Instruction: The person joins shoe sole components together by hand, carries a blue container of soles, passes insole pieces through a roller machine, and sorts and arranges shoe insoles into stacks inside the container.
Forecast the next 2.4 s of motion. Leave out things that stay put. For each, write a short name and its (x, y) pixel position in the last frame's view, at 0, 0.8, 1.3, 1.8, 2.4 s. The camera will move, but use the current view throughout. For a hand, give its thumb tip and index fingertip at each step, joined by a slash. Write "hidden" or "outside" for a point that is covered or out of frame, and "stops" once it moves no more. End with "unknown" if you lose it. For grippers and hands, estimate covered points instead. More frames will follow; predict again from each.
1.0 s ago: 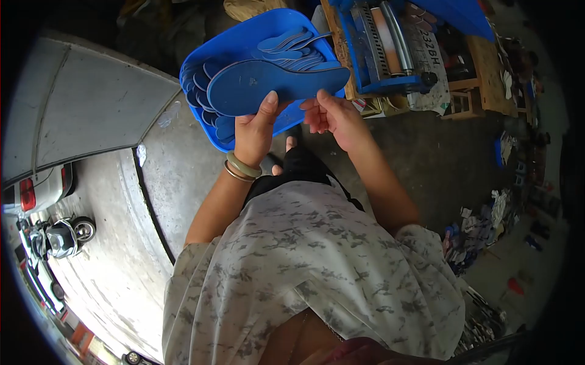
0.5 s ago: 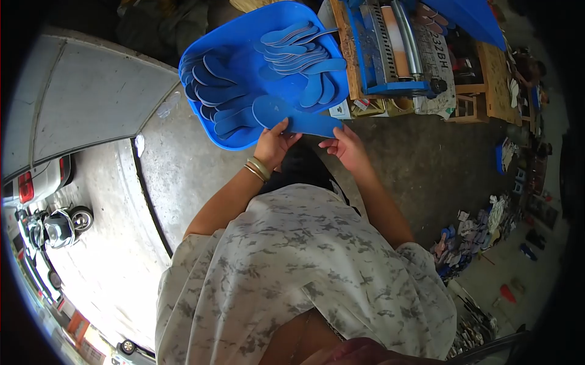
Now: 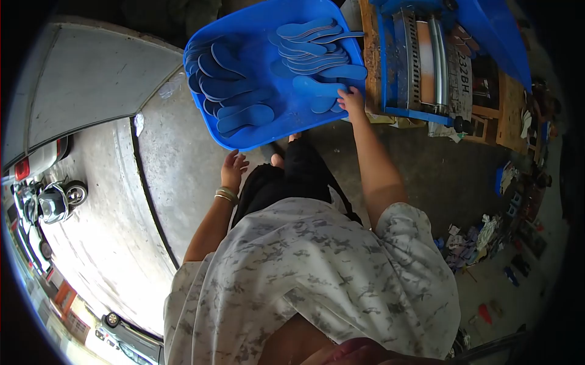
left hand: (240, 155)/(240, 150) (222, 162)/(233, 170) (222, 172)/(233, 177) (222, 169)/(232, 175) (212, 157)/(217, 159)
right hand: (339, 88)/(343, 88) (339, 76)/(339, 70) (348, 76)/(350, 72) (345, 86)/(349, 79) (336, 132)/(338, 129)

